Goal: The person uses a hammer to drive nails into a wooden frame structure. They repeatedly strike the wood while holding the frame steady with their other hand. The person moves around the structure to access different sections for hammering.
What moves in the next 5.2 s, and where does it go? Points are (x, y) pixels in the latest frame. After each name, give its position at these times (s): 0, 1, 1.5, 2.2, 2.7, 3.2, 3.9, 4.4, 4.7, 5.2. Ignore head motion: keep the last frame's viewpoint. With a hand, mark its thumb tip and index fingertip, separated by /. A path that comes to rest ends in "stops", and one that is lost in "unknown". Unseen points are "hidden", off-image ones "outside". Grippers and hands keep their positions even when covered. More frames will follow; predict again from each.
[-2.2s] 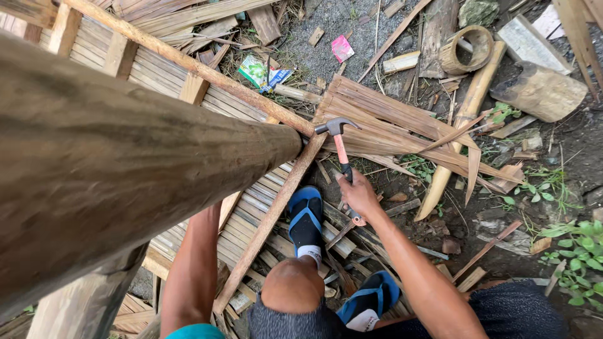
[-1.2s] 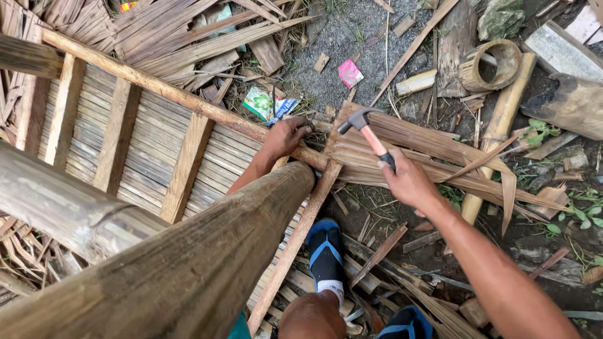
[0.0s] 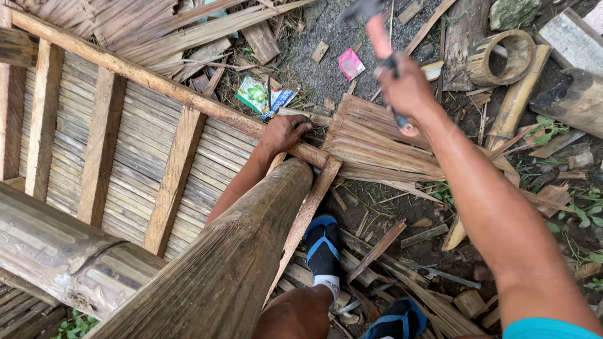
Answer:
claw hammer with pink and black handle: (384, 57) (354, 119) (358, 124) (462, 30) (459, 37) (458, 33) (367, 95) (420, 85) (421, 72) (378, 111)
left hand: (311, 126)/(306, 122) (306, 129)/(304, 124) (274, 98)/(273, 90) (275, 95)/(276, 92) (273, 96)/(275, 91) (271, 96)/(270, 87) (268, 102)/(265, 89) (271, 103)/(258, 81) (272, 106)/(251, 79) (252, 103)/(252, 84)
right hand: (372, 77)/(376, 76) (364, 119)/(366, 110) (367, 136)/(369, 131) (451, 34)/(452, 18) (444, 50)/(451, 32) (444, 28)/(443, 18) (370, 92)/(378, 81) (427, 71)/(448, 66) (411, 92)/(412, 91) (371, 133)/(375, 130)

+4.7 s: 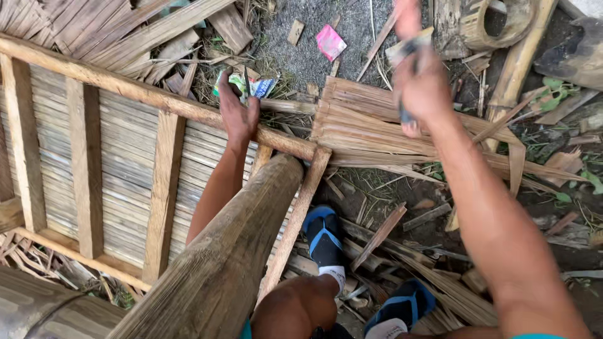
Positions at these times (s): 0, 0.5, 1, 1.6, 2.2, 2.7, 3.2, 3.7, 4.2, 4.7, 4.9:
claw hammer with pink and black handle: (409, 40) (366, 88) (357, 137) (395, 67) (384, 64) (357, 112) (361, 124) (358, 128) (354, 133) (351, 136) (495, 4)
single steel nail: (247, 82) (248, 84) (269, 114) (301, 121) (306, 122) (307, 127) (311, 137) hidden hidden hidden hidden
left hand: (253, 96)/(226, 70) (232, 94)/(229, 74) (263, 96)/(266, 92) (303, 120)/(302, 116) (306, 123)/(304, 120) (305, 125)/(304, 123) (276, 113)/(276, 107) (275, 113)/(275, 106) (274, 114)/(276, 104) (269, 114)/(272, 99) (271, 112)/(275, 98)
right hand: (400, 63)/(402, 62) (361, 113)/(365, 109) (352, 154)/(359, 153) (392, 87)/(398, 88) (372, 86)/(380, 82) (370, 127)/(369, 121) (375, 141)/(376, 138) (364, 146)/(371, 142) (375, 149)/(369, 139) (386, 91)/(388, 83) (469, 29)/(468, 29)

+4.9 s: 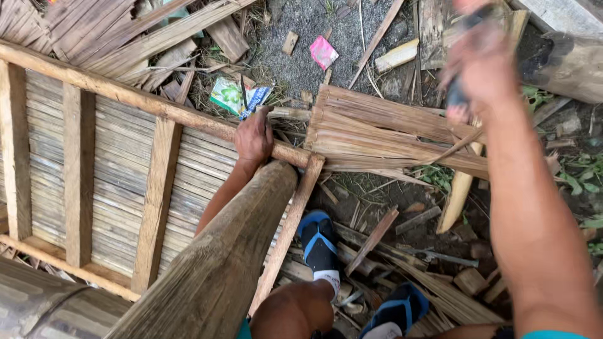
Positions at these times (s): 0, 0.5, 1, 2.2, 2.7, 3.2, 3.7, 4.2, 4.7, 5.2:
claw hammer with pink and black handle: (474, 19) (480, 22) (438, 45) (278, 87) outside outside outside outside outside outside
left hand: (266, 120)/(270, 106) (267, 120)/(271, 108) (268, 120)/(272, 107) (265, 198)/(264, 184) outside/(207, 298) outside outside outside outside outside
right hand: (452, 41)/(450, 42) (437, 48)/(435, 49) (416, 68)/(420, 64) (340, 129)/(340, 108) (54, 229)/(54, 184) outside outside outside outside outside

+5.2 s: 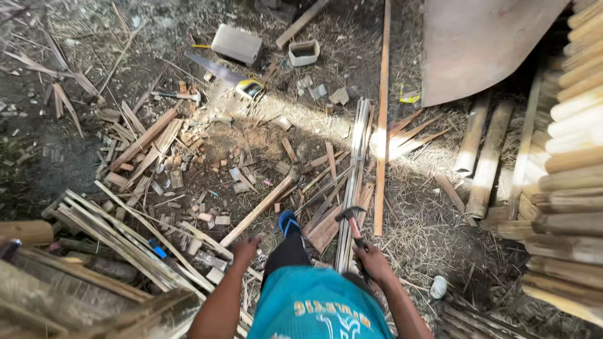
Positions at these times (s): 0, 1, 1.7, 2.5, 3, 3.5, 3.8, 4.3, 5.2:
claw hammer with pink and black handle: (357, 236) (317, 70) (313, 71) (316, 73) (312, 70) (316, 79) (357, 68) (373, 103) outside
bunch of steel nails: hidden (285, 53) (283, 73) (280, 76) (278, 77) (287, 70) (333, 76) (359, 102) (329, 323)
left hand: (260, 233)/(260, 238) (291, 89)/(293, 89) (290, 75)/(275, 77) (282, 84)/(275, 82) (280, 71)/(281, 73) (295, 66)/(298, 67) (337, 73)/(340, 75) (371, 104)/(367, 106) (324, 323)/(322, 336)
right hand: (355, 246)/(357, 252) (319, 79)/(320, 80) (313, 79)/(314, 79) (314, 81)/(316, 82) (311, 78)/(312, 77) (309, 82)/(315, 79) (345, 69)/(351, 73) (354, 89)/(362, 100) (336, 306)/(328, 336)

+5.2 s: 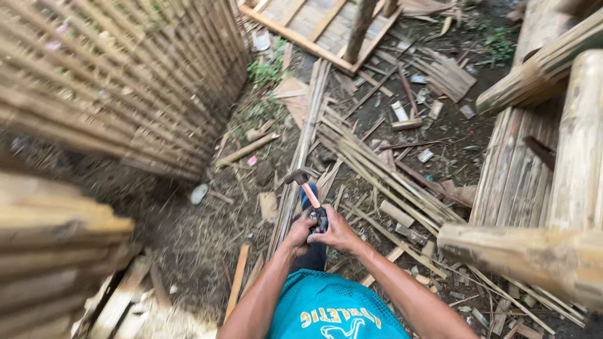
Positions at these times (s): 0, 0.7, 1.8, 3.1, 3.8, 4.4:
claw hammer with pink and black handle: (315, 202) (387, 40) outside outside outside outside
bunch of steel nails: (315, 222) (377, 73) outside outside outside outside
left hand: (318, 218)/(318, 204) (383, 66)/(389, 67) outside outside outside outside
right hand: (308, 241)/(317, 213) (370, 62)/(382, 49) outside outside outside outside

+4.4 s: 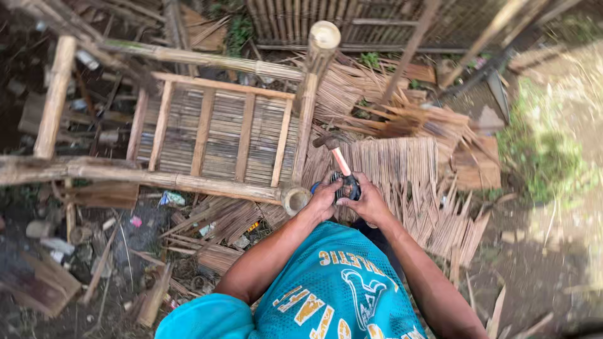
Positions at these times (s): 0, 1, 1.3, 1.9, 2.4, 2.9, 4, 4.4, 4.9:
claw hammer with pink and black handle: (345, 169) (266, 96) (249, 90) (260, 37) (299, 88) (269, 99) (281, 101) (301, 118) (272, 104)
bunch of steel nails: (337, 185) (292, 142) (269, 111) (281, 121) (295, 124) (299, 118) hidden hidden hidden
left hand: (341, 179)/(344, 172) (276, 149)/(277, 144) (267, 110)/(262, 109) (279, 119)/(279, 118) (294, 121)/(295, 123) (297, 118)/(297, 119) (300, 120)/(303, 123) (317, 106)/(331, 109) (315, 107)/(326, 118)
right hand: (337, 203)/(346, 178) (290, 103)/(279, 95) (268, 97)/(262, 90) (267, 48)/(269, 43) (307, 81)/(303, 81) (281, 93)/(265, 95) (291, 95)/(280, 99) (306, 105)/(299, 119) (280, 98)/(270, 101)

